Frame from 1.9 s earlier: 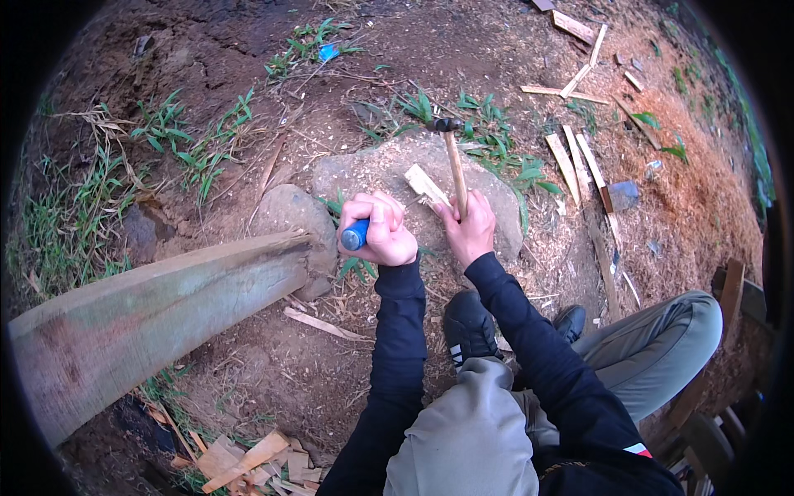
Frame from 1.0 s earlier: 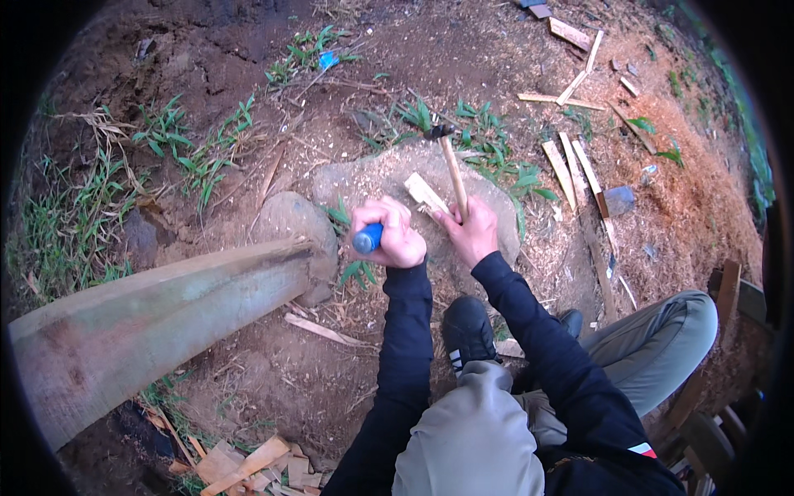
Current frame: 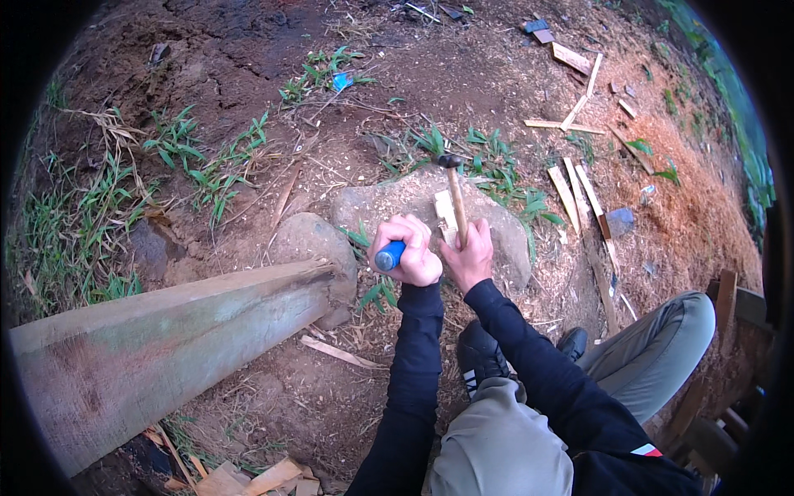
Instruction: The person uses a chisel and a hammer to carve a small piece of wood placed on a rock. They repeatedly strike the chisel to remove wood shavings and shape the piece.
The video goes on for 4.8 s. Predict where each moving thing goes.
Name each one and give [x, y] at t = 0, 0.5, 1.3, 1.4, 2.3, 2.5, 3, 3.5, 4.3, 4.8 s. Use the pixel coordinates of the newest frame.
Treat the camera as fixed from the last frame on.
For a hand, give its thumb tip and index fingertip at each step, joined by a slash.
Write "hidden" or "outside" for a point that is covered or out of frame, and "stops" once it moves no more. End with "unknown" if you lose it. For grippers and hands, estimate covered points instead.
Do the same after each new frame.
blue-handled chisel: [392, 254] [402, 227] [417, 197] [408, 203] [405, 211] [396, 210] [399, 210] [413, 207] [444, 198] [415, 212]
wooden-handled hammer: [457, 198] [460, 197] [552, 158] [550, 172] [521, 188] [522, 189] [529, 184] [524, 188] [500, 180] [492, 136]
small pale piece of wood: [445, 213] [446, 211] [468, 230] stops
left hand: [415, 231]/[410, 242] [424, 207]/[420, 216] [441, 189]/[437, 195] [435, 193]/[431, 198] [427, 191]/[425, 204] [418, 187]/[417, 202] [422, 186]/[419, 203] [434, 188]/[431, 203] [463, 187]/[458, 199] [433, 201]/[427, 214]
right hand: [444, 244]/[463, 244] [444, 238]/[468, 242] [589, 221]/[599, 225] [585, 230]/[598, 233] [572, 228]/[584, 218] [574, 228]/[586, 218] [578, 225]/[590, 215] [576, 225]/[587, 215] [561, 218]/[585, 205] [542, 196]/[561, 198]

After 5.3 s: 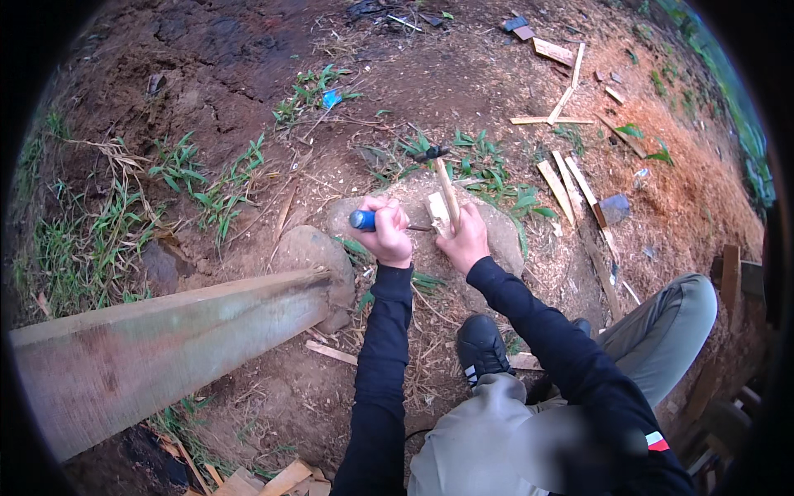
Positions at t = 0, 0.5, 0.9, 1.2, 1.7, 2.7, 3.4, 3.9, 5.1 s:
blue-handled chisel: [366, 221] [359, 237] [370, 244] [381, 232] [388, 226] [420, 216] [429, 215] [396, 215] [391, 234]
wooden-handled hammer: [447, 187] [432, 187] [420, 189] [416, 189] [415, 188] [481, 121] [482, 186] [428, 192] [425, 190]
small pale piece of wood: [439, 215] [430, 223] [431, 227] [431, 226] [432, 225] [455, 218] [449, 221] [445, 223] [442, 224]
left hand: [386, 202]/[384, 214] [385, 217]/[378, 230] [390, 221]/[387, 235] [407, 212]/[401, 225] [413, 208]/[405, 221] [441, 202]/[437, 214] [446, 206]/[441, 215] [420, 199]/[415, 214] [416, 213]/[410, 227]
right hand: [442, 235]/[454, 225] [450, 224]/[455, 219] [446, 220]/[450, 216] [441, 219]/[448, 215] [443, 220]/[449, 215] [520, 167]/[533, 172] [531, 212]/[558, 200] [455, 227]/[461, 216] [454, 223]/[460, 212]

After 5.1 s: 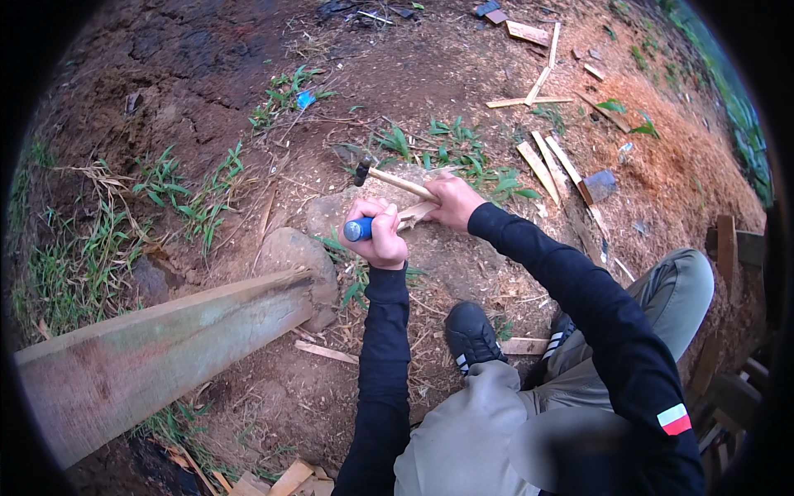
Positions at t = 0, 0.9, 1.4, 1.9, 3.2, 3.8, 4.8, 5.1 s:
blue-handled chisel: [361, 229] [370, 225] [357, 237] [364, 235] [402, 209] [412, 212] [342, 156] [326, 155]
wooden-handled hammer: [398, 182] [407, 170] [398, 184] hidden [465, 170] [452, 180] [415, 174] [419, 173]
small pale piece of wood: [416, 215] [421, 205] [412, 214] hidden hidden [374, 237] [413, 218] [411, 219]
left hand: [383, 206]/[379, 221] [386, 199]/[387, 210] [376, 209]/[374, 224] [388, 209]/[384, 223] [419, 195]/[412, 208] [423, 201]/[420, 211] [359, 146]/[364, 157] [335, 140]/[334, 153]

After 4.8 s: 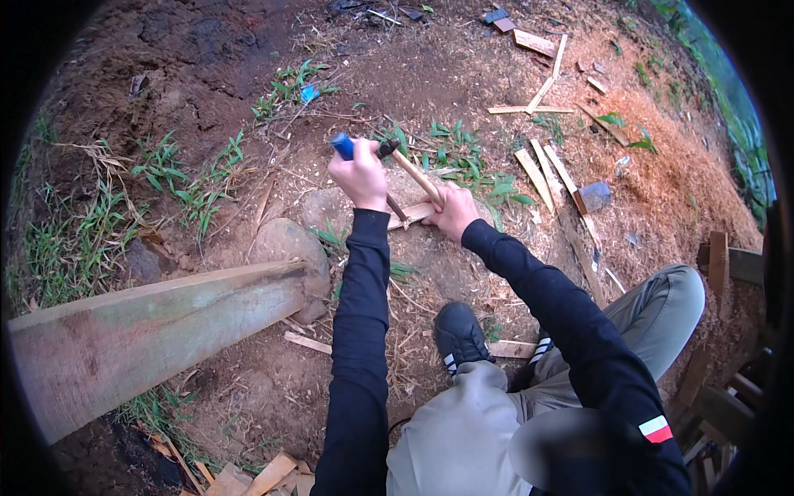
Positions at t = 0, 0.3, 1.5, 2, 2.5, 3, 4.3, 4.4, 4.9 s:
blue-handled chisel: [346, 149] [329, 148] [310, 258] [304, 265] [316, 267] [343, 229] [332, 200] [337, 208] [330, 224]
wooden-handled hammer: [416, 172] [419, 171] [353, 175] [376, 173] [422, 198] [430, 202] [424, 202] [429, 200] [410, 203]
small pale piece of wood: [411, 216] [408, 216] [394, 231] [392, 228] [401, 225] [405, 226] [405, 225] [409, 222] [398, 231]
left hand: [364, 140]/[367, 152] [339, 134]/[338, 146] [292, 233]/[304, 252] [308, 233]/[317, 253] [296, 249]/[316, 260] [353, 203]/[358, 215] [344, 176]/[346, 187] [354, 182]/[356, 196] [345, 202]/[345, 216]
right hand: [429, 216]/[431, 202] [430, 221]/[436, 204] [387, 218]/[393, 200] [394, 219]/[407, 207] [412, 251]/[426, 239] [421, 253]/[435, 243] [418, 251]/[435, 243] [420, 249]/[440, 240] [408, 254]/[424, 243]

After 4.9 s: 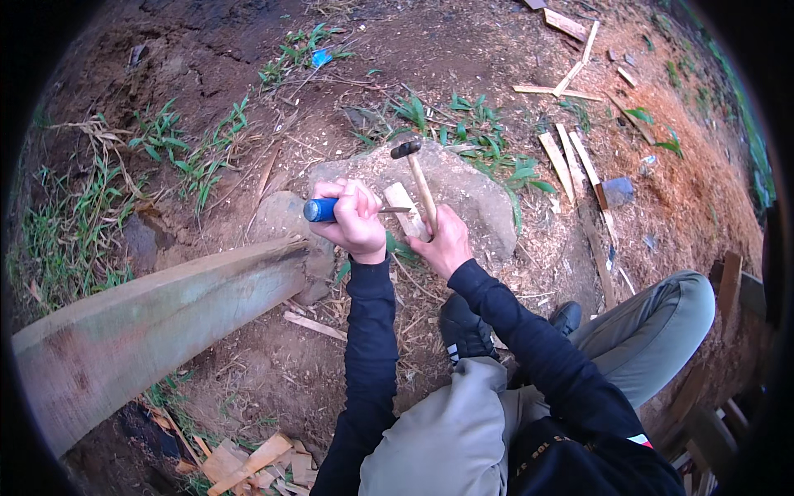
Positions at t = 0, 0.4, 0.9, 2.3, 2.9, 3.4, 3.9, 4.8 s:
blue-handled chisel: [329, 210] [318, 263] [336, 277] [338, 267] [343, 249] [392, 293] [425, 276] [404, 210]
wooden-handled hammer: [421, 184] [424, 172] [464, 211] [431, 171] [563, 158] [620, 179] [612, 200] [498, 176]
small pale piece of wood: [406, 213] [412, 212] [447, 247] [423, 207] [422, 204] [422, 204] [422, 204] [408, 195]
dark wooden block: [615, 192] [615, 192] [615, 192] [615, 192] [615, 192] [617, 191] [591, 181] [472, 196]
left hand: [347, 185]/[346, 200] [331, 241]/[331, 251] [350, 254]/[352, 262] [329, 245]/[339, 261] [367, 228]/[361, 250] [417, 278]/[405, 296] [450, 263]/[439, 276] [427, 211]/[398, 209]
right hand: [415, 238]/[433, 228] [420, 237]/[439, 218] [453, 269]/[471, 254] [425, 227]/[443, 214] [552, 175]/[556, 185] [602, 178]/[618, 205] [595, 177]/[587, 184] [482, 237]/[511, 233]

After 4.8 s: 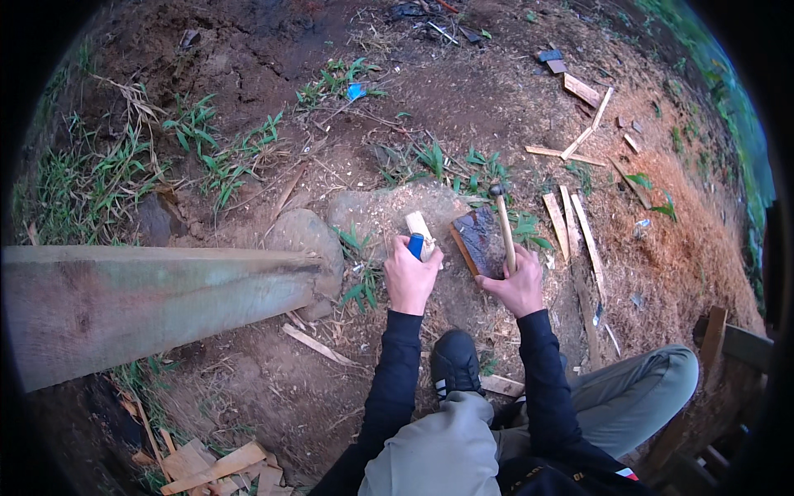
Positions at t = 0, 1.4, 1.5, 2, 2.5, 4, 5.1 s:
blue-handled chisel: [416, 247] [329, 263] [343, 239] [379, 222] [382, 225] [421, 214] [439, 210]
wooden-handled hammer: [505, 227] [469, 227] [461, 228] [446, 227] [446, 231] [465, 230] [563, 191]
small pale piece of wood: [422, 233] [418, 241] [417, 242] [417, 242] [416, 242] [436, 249] hidden
dark wooden block: [480, 242] [436, 243] stops
left hand: [437, 251]/[410, 245] [341, 243]/[352, 256] [351, 218]/[361, 232] [401, 208]/[396, 218] [409, 221]/[400, 226] [447, 219]/[440, 220] [459, 216]/[452, 216]
right hand: [483, 281]/[510, 279] [441, 267]/[453, 265] [432, 268]/[448, 263] [420, 270]/[437, 265] [420, 269]/[435, 264] [437, 268]/[453, 268] [584, 240]/[601, 241]

